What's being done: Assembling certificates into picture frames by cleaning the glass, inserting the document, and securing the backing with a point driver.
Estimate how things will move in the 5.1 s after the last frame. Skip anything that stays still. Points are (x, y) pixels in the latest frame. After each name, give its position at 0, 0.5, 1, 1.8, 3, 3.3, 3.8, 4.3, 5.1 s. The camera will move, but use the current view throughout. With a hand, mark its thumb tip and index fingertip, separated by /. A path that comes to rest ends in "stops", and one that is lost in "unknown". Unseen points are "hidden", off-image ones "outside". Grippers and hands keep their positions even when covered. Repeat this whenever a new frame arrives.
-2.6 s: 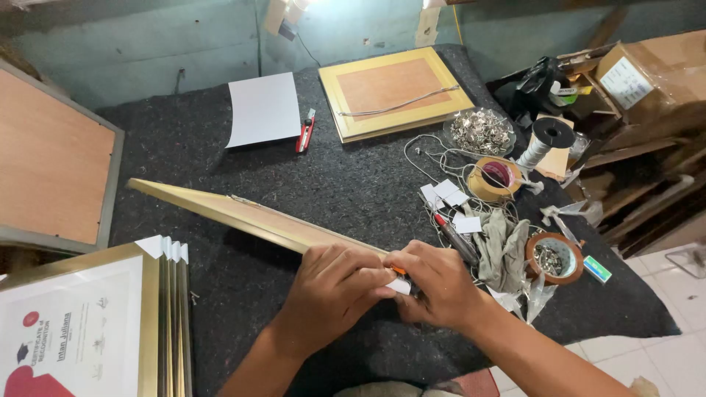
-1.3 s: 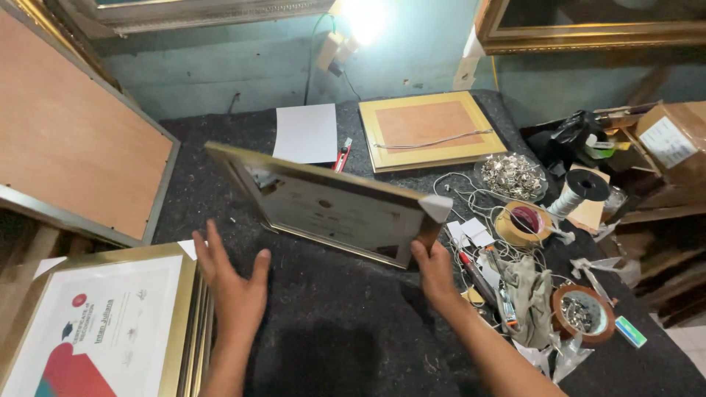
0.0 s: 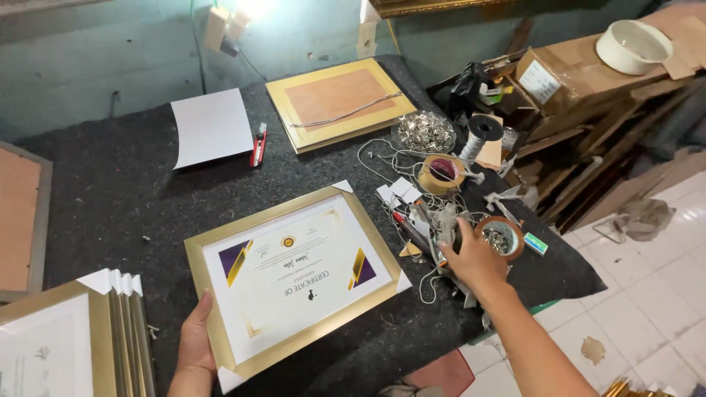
gold-framed certificate with purple corners: (298, 278) (292, 280) (287, 278) (279, 272) (229, 174) (247, 199) (265, 199) (265, 199) (280, 185)
grey wiping cloth: (447, 226) (496, 191) (184, 326) (199, 229) (381, 241) stops
white paper corner protector: hidden (456, 276) (456, 276) (456, 276) (447, 269) (448, 261) (419, 123) (334, 104) (349, 94)
left hand: (209, 295)/(238, 290) (205, 293)/(236, 287) (167, 294)/(221, 279) (165, 288)/(227, 276) (198, 119)/(196, 133) (257, 144)/(236, 147) (342, 114)/(320, 107) (352, 127)/(323, 108) (358, 98)/(317, 107)
right hand: (440, 242)/(457, 217) (509, 191)/(505, 193) (177, 362)/(192, 331) (197, 242)/(196, 226) (448, 275)/(451, 264) (448, 252)/(446, 247) (439, 132)/(441, 123) (355, 109)/(363, 93) (345, 147)/(373, 99)

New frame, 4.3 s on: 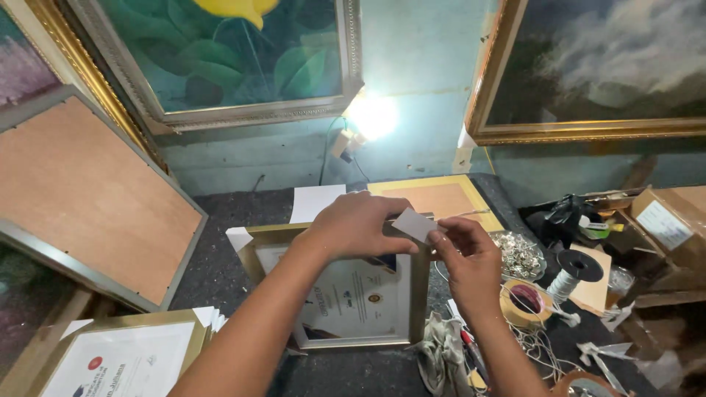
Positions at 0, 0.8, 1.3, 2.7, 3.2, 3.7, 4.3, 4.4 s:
gold-framed certificate with purple corners: (342, 292) (356, 283) (360, 282) (346, 288) (349, 285) (351, 278) (350, 296) (341, 304)
orange and metal stapler: (503, 356) (503, 356) (503, 356) (503, 356) (502, 349) (501, 342) (505, 300) (509, 324)
white paper corner protector: (415, 225) (429, 220) (429, 224) (430, 231) (432, 226) (430, 211) (442, 257) (446, 275)
left hand: (422, 252)/(403, 230) (434, 227)/(400, 227) (437, 231)/(406, 232) (430, 235)/(403, 235) (433, 228)/(416, 231) (426, 215)/(412, 221) (435, 262)/(426, 255) (438, 284)/(430, 274)
right hand: (432, 233)/(441, 221) (416, 263)/(446, 230) (449, 221)/(444, 213) (439, 246)/(437, 232) (473, 262)/(442, 271) (494, 349)/(497, 346) (508, 246)/(483, 266) (499, 255)/(491, 282)

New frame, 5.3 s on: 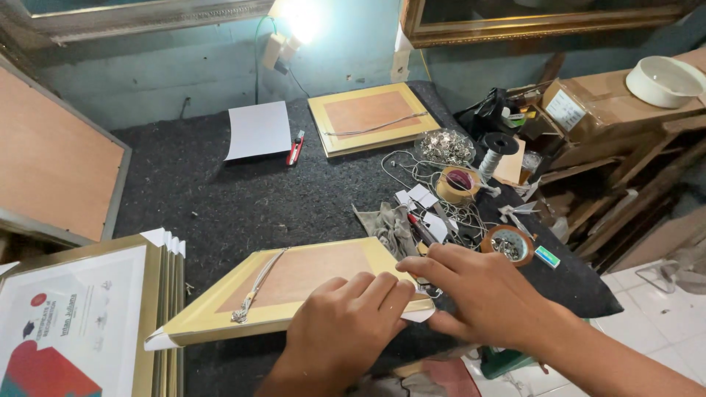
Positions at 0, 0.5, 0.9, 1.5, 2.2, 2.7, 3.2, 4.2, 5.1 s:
gold-framed certificate with purple corners: (292, 285) (287, 294) (244, 252) (277, 167) (293, 159) (306, 159) (317, 135) (280, 167) (233, 239)
orange and metal stapler: (425, 281) (420, 299) (421, 260) (409, 144) (418, 120) (400, 119) (402, 110) (430, 191) (369, 239)
white paper corner protector: (418, 312) (411, 330) (365, 262) (372, 130) (376, 110) (375, 105) (383, 101) (376, 148) (357, 260)
left hand: (410, 313)/(401, 298) (399, 335)/(391, 314) (366, 279)/(361, 253) (356, 124)/(351, 117) (364, 103)/(361, 99) (371, 103)/(368, 102) (379, 92)/(375, 86) (370, 141)/(368, 136) (349, 262)/(347, 248)
right hand: (438, 312)/(403, 271) (413, 329)/(401, 290) (405, 225)/(385, 208) (391, 122)/(385, 117) (386, 105)/(389, 109) (379, 113)/(375, 84) (382, 107)/(379, 102) (413, 137)/(395, 143) (362, 272)/(342, 226)

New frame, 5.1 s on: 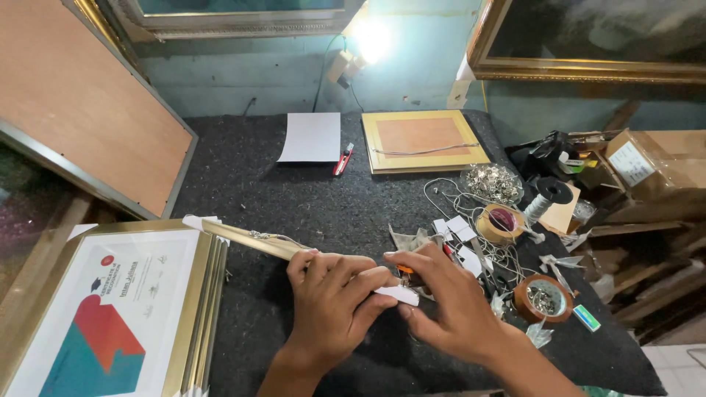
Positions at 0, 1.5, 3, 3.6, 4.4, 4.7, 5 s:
gold-framed certificate with purple corners: (292, 254) (280, 280) (303, 214) (319, 243) (293, 239) (290, 231) (300, 243)
grey wiping cloth: (414, 243) (414, 243) (421, 224) (274, 249) (333, 180) (223, 238) (358, 196)
orange and metal stapler: (410, 273) (419, 297) (476, 268) stops
white paper corner protector: (399, 294) (392, 321) (222, 149) (230, 226) (220, 221) (214, 215) (226, 223)
left hand: (392, 295)/(391, 281) (390, 330)/(375, 307) (239, 179)/(238, 188) (228, 248)/(271, 242) (218, 241)/(262, 234) (231, 242)/(223, 243) (228, 241)/(266, 237)
right hand: (401, 305)/(389, 258) (398, 330)/(399, 282) (426, 218)/(419, 215) (278, 266)/(267, 250) (336, 195)/(342, 182) (245, 252)/(241, 238) (354, 214)/(358, 202)

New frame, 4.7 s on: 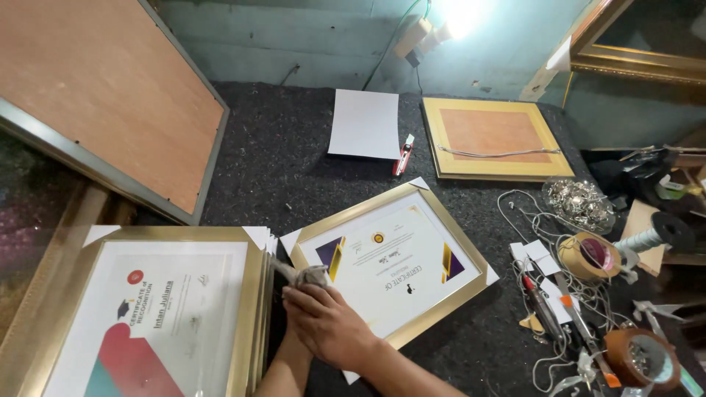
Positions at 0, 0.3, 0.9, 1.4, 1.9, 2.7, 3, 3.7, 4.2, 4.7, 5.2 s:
gold-framed certificate with purple corners: (386, 270) (380, 274) (387, 276) (392, 277) (390, 277) (394, 280) (399, 281) (398, 253) (335, 314) (268, 367) (196, 359)
grey wiping cloth: (307, 277) (471, 230) (468, 236) (394, 264) (319, 300) (497, 234) (507, 233) (517, 273) stops
white paper corner protector: (290, 240) (296, 244) (300, 250) (299, 249) (295, 250) (307, 253) (307, 262) (284, 265) hidden hidden hidden
left hand: (315, 281)/(299, 275) (300, 269)/(341, 262) (302, 272)/(346, 265) (297, 275)/(344, 267) (292, 279)/(335, 268) (323, 273)/(352, 270) (343, 285)/(359, 285) (335, 355)/(339, 341) unknown
right hand: (327, 289)/(318, 269) (452, 244)/(452, 227) (440, 258)/(451, 230) (380, 302)/(375, 264) (315, 352)/(304, 303) (488, 246)/(490, 228) (507, 247)/(506, 228) (514, 198)/(479, 216) (428, 213)/(375, 218) (304, 270)/(287, 248) (161, 290)/(154, 262)

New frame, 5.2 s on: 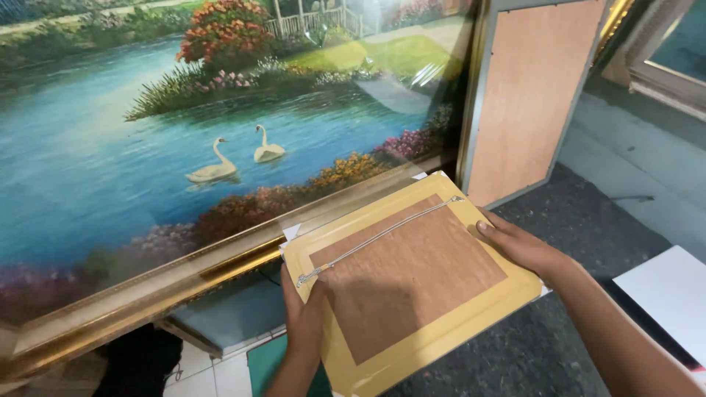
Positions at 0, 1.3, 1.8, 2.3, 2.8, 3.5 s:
gold-framed certificate with purple corners: (408, 278) (401, 263) (405, 263) (397, 267) (424, 230) (424, 230)
left hand: (321, 276)/(293, 254) (300, 277)/(336, 271) (302, 292)/(332, 285) (307, 313)/(300, 292) outside outside
right hand: (477, 221)/(469, 209) (489, 226)/(468, 249) (510, 225)/(473, 252) (521, 320)/(523, 306) outside outside

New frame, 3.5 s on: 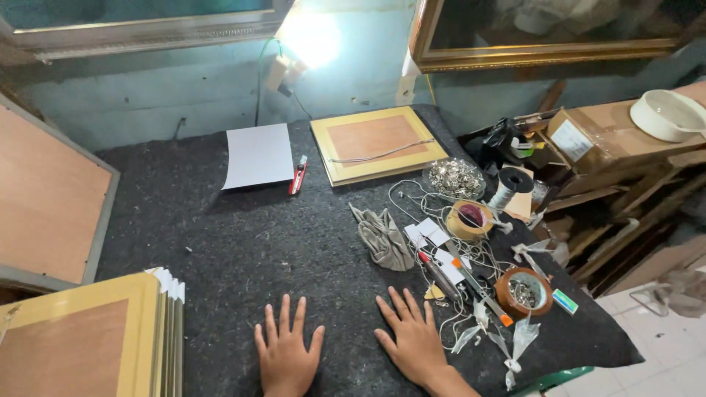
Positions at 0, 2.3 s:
yellow-taped frame with hanging cord: (377, 142) (388, 133)
right hand: (376, 331)/(377, 297) (390, 172)/(389, 158)

